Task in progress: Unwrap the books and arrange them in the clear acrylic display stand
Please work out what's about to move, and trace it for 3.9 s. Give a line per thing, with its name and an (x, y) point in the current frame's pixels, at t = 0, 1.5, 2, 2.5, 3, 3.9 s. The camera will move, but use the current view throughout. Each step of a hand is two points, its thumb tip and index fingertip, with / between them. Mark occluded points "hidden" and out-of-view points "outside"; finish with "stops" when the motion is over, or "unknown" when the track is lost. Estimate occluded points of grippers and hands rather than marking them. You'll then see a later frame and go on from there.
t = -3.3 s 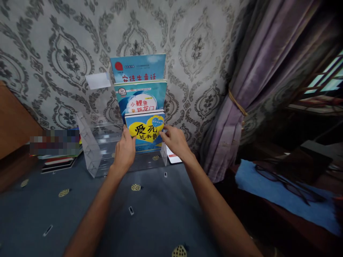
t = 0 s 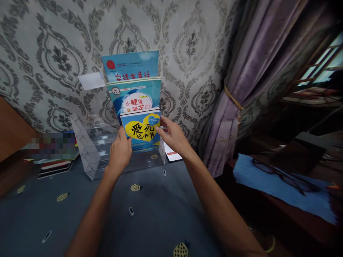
left hand: (129, 138)/(125, 128) (127, 137)/(126, 129) (122, 136)/(122, 125) (124, 136)/(124, 126) (126, 137)/(127, 130) (127, 140)/(129, 130)
right hand: (156, 128)/(151, 116) (153, 133)/(148, 134) unknown

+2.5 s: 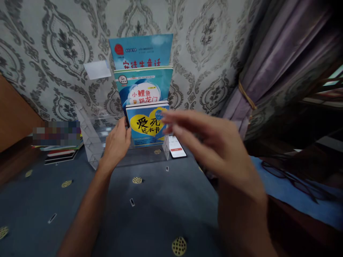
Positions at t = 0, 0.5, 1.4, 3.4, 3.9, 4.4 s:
left hand: (129, 128)/(129, 118) (131, 130)/(133, 122) (132, 132)/(134, 123) unknown

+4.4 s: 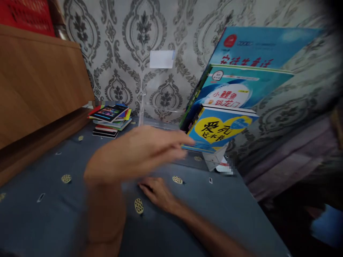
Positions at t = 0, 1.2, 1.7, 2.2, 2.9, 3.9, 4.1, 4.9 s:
black book with colorful pictures and blue trim: (109, 113) (105, 110) (96, 99) (100, 125) (106, 171) (119, 188) (134, 195) (157, 202)
left hand: (182, 146)/(189, 151) (106, 120)/(107, 118) (85, 109)/(84, 108) (88, 125)/(86, 128) (107, 182)/(111, 175) (119, 173)/(119, 161) (129, 179)/(129, 166) (153, 182)/(154, 171)

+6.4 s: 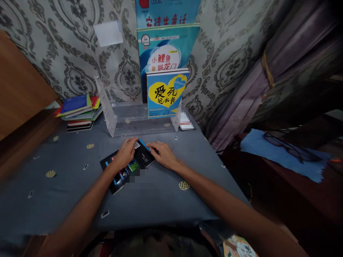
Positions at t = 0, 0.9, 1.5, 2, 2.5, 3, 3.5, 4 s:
black book with colorful pictures and blue trim: (128, 165) (128, 165) (128, 164) (129, 164) (130, 161) (129, 164) (141, 160) (141, 161)
left hand: (133, 146)/(139, 139) (133, 149)/(141, 140) (136, 159)/(149, 154) (150, 167)/(154, 160) (150, 165)/(152, 158) (132, 153)/(131, 148) (139, 150)/(143, 146) (160, 159)/(156, 151)
right hand: (150, 149)/(144, 147) (150, 148)/(144, 146) (153, 150)/(146, 148) (155, 155)/(149, 154) (156, 155)/(149, 153) (157, 154)/(150, 150) (165, 145)/(161, 143) (166, 143)/(162, 141)

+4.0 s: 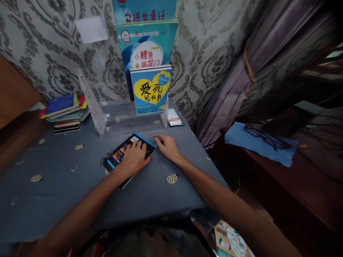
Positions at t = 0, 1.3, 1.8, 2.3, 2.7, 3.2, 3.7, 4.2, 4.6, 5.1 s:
left hand: (149, 156)/(146, 148) (149, 155)/(146, 153) (149, 152)/(144, 153) (148, 152)/(145, 153) (148, 151)/(145, 153) (148, 152)/(145, 152) (148, 152)/(145, 153) (149, 155)/(145, 153) (132, 146)/(130, 145) (129, 144)/(125, 146)
right hand: (155, 139)/(151, 137) (153, 140)/(149, 140) (152, 139)/(148, 140) (153, 139)/(149, 140) (153, 139)/(149, 139) (153, 139)/(150, 139) (154, 138)/(150, 138) (150, 144)/(148, 145) (147, 149)/(149, 151) (145, 143)/(144, 134)

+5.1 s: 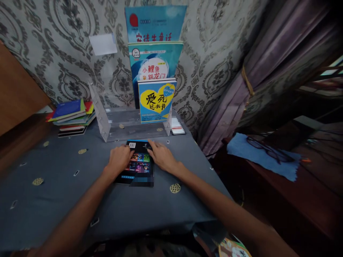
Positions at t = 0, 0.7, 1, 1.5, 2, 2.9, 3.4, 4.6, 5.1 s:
black book with colorful pictures and blue trim: (136, 162) (141, 157) stops
left hand: (133, 150)/(128, 152) (152, 171)/(150, 163) (153, 177)/(153, 166) (153, 175)/(153, 168) (152, 173)/(154, 168) (153, 177)/(153, 169) (153, 177)/(153, 169) (153, 177)/(153, 169) (155, 182)/(160, 170)
right hand: (148, 151)/(147, 141) (148, 146)/(147, 139) (149, 147)/(148, 141) (159, 157)/(153, 156) (158, 157)/(153, 159) (155, 163)/(155, 170) (160, 175)/(156, 179) (151, 145)/(147, 141) (150, 143)/(147, 140)

